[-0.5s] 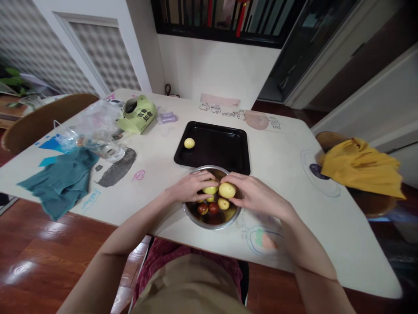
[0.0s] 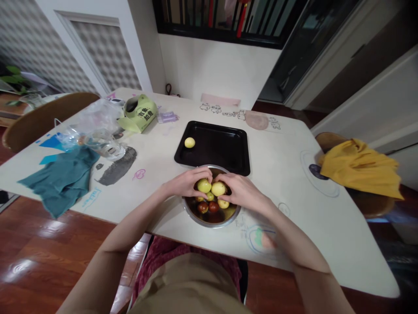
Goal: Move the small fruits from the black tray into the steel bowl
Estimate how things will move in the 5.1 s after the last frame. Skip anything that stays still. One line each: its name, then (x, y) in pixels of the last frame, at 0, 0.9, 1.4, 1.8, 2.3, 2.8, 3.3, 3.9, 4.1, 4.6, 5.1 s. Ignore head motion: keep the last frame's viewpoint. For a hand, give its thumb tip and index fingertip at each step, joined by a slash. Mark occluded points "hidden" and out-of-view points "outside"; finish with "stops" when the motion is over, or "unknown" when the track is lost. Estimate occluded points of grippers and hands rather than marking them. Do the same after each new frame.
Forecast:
large yellow fruit: (189, 142) (189, 142) (190, 143) (192, 143) (205, 168) (214, 204) (211, 206) (211, 205) (211, 206) (206, 208) (206, 208)
left hand: (211, 199)/(211, 187) (207, 208)/(218, 184) (189, 149)/(193, 139) (191, 147)/(196, 140) (205, 173)/(207, 160) (213, 209)/(222, 187) (208, 163)/(214, 160) (201, 165)/(209, 168) (200, 165)/(209, 168) (193, 158)/(202, 161) (197, 167)/(201, 168)
right hand: (220, 196)/(216, 186) (218, 200)/(216, 188) (218, 197)/(213, 185) (221, 196)/(211, 184) (223, 193)/(215, 183) (220, 205)/(207, 201) (211, 210)/(205, 202) (213, 209)/(207, 198) (214, 210)/(209, 197) (248, 178)/(242, 176) (243, 179)/(237, 178)

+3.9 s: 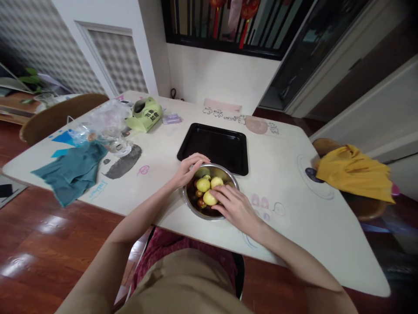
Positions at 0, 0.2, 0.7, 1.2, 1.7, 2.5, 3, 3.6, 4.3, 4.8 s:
steel bowl: (211, 192) (211, 192) (211, 192) (211, 192) (211, 192) (209, 192) (214, 184) (222, 145) (225, 140) (235, 139)
large yellow fruit: (210, 198) (210, 198) (198, 135) stops
left hand: (202, 161)/(210, 165) (201, 161)/(209, 165) (195, 155)/(204, 159) (198, 164)/(202, 166) (201, 167)/(203, 168) (203, 169)/(206, 170) (199, 162)/(206, 159) (199, 160)/(201, 148) (202, 166)/(203, 154) (202, 167)/(204, 155)
right hand: (212, 204)/(207, 194) (213, 204)/(209, 192) (246, 176)/(241, 175) (241, 178)/(236, 177) (238, 179)/(234, 180) (228, 191)/(229, 191) (238, 184)/(239, 188) (239, 143)/(237, 145) (240, 132)/(239, 133) (251, 131)/(251, 132)

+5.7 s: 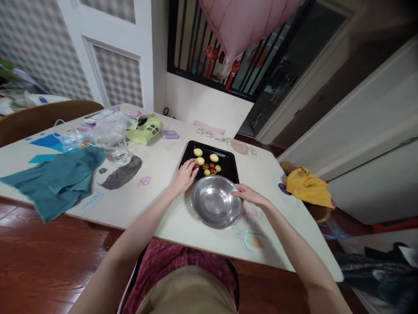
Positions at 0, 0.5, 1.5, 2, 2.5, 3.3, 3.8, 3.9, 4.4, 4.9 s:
small yellow-brown fruit: hidden (220, 177) (223, 176) (208, 195) (209, 196) stops
left hand: (197, 169)/(199, 163) (198, 169)/(202, 164) (203, 177)/(209, 180) (203, 176)/(209, 180) (203, 176)/(208, 180) (196, 174)/(197, 167) (194, 172)/(194, 167) (194, 172)/(194, 167) (194, 172)/(194, 170) (202, 174)/(198, 174)
right hand: (229, 194)/(231, 194) (226, 178)/(226, 180) (222, 180)/(217, 175) (209, 200)/(205, 199) (212, 200)/(208, 198) (212, 200)/(207, 198) (212, 203)/(206, 194) (212, 201)/(206, 193) stops

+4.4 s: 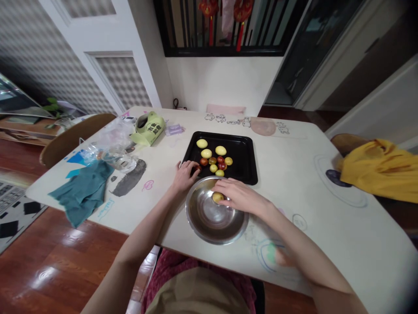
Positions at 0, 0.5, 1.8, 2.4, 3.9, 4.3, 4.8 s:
small mottled yellow fruit: (196, 168) (205, 170) (215, 184) (207, 203) stops
small yellow fruit: (229, 160) (229, 160) (229, 160) (229, 160) (229, 163) (231, 167) (225, 194)
left hand: (198, 170)/(199, 167) (207, 171)/(204, 171) (211, 192)/(216, 183) (205, 183)/(210, 186) stops
right hand: (218, 202)/(212, 195) (217, 201)/(213, 196) (210, 190)/(211, 181) (207, 210)/(202, 203) (231, 169)/(227, 160) (229, 171)/(228, 166) (227, 199)/(222, 197)

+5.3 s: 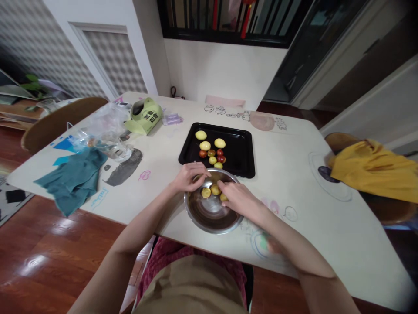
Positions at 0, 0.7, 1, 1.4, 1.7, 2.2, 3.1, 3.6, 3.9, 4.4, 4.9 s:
small yellow fruit: (223, 198) (223, 200) (220, 209) stops
small red and yellow fruit: (221, 159) (221, 159) (221, 159) (222, 159) (222, 159) (226, 161) (219, 170) (206, 200) (205, 205) (205, 207) (204, 210)
right hand: (225, 201)/(218, 189) (225, 199)/(221, 187) (228, 168)/(222, 166) (231, 168)/(216, 158) (231, 166)/(219, 160) (229, 166)/(224, 161) (223, 174)/(213, 169) (211, 203)/(200, 202) (209, 208)/(202, 207) (211, 209)/(200, 207) (210, 211)/(203, 209)

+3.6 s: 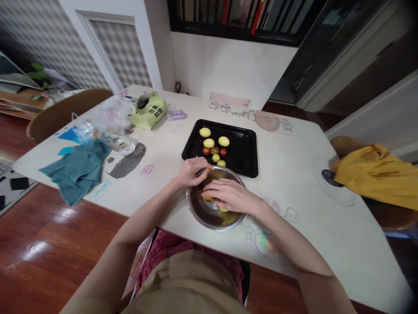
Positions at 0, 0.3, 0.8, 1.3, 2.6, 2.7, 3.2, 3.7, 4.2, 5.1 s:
small red and yellow fruit: (208, 197) (207, 202) (206, 204) (206, 206) (207, 207) (207, 206) (207, 201) stops
small green-yellow fruit: (221, 163) (221, 163) (221, 163) (221, 163) (221, 163) (221, 163) (221, 163) (221, 163) (227, 164) (228, 185)
left hand: (209, 169)/(213, 173) (209, 171)/(214, 173) (209, 171)/(214, 173) (209, 171)/(214, 174) (209, 171)/(214, 175) (209, 171)/(214, 174) (210, 171)/(215, 174) (206, 160)/(211, 161) (205, 158)/(211, 159) (209, 163)/(212, 168)
right hand: (213, 200)/(202, 199) (211, 205)/(203, 203) (212, 206)/(202, 203) (211, 208)/(204, 205) (211, 207)/(205, 207) (210, 205)/(205, 206) (209, 200)/(211, 199) (231, 165)/(220, 162) (229, 166)/(221, 162) (230, 189)/(224, 185)

